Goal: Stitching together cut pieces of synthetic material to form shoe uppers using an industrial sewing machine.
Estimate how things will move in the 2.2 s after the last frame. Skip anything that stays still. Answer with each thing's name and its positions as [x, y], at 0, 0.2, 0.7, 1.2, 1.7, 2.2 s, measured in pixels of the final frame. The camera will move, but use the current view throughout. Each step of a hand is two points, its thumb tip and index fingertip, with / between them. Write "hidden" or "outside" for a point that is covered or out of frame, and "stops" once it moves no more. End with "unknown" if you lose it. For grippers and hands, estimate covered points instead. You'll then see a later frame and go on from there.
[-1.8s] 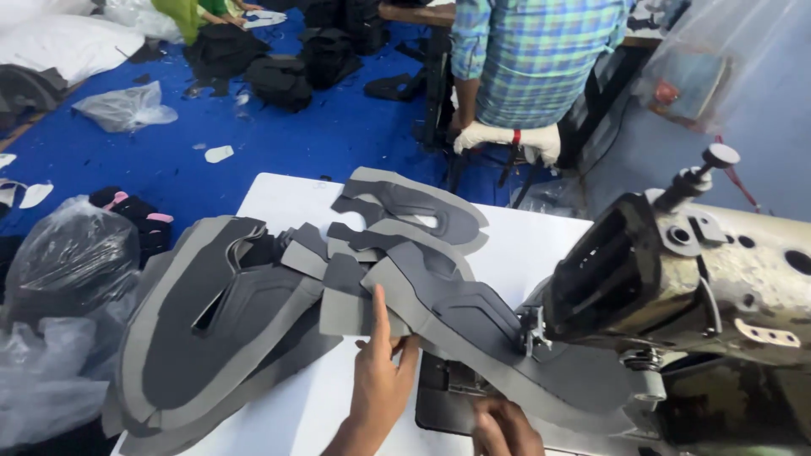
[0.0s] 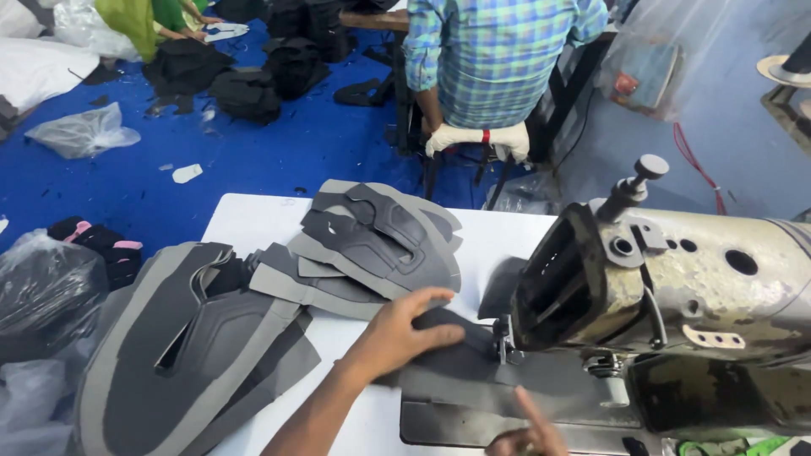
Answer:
grey and black shoe upper: [482, 374] [480, 389] [477, 382] [475, 368] [498, 372] [503, 368]
green-handled thread snips: hidden [550, 418] [549, 408] [538, 401] [582, 447] [603, 446]
left hand: [460, 335]/[446, 294] [467, 373]/[459, 336] [465, 361]/[459, 327] [468, 351]/[467, 309] [484, 419]/[476, 364] [490, 441]/[475, 382]

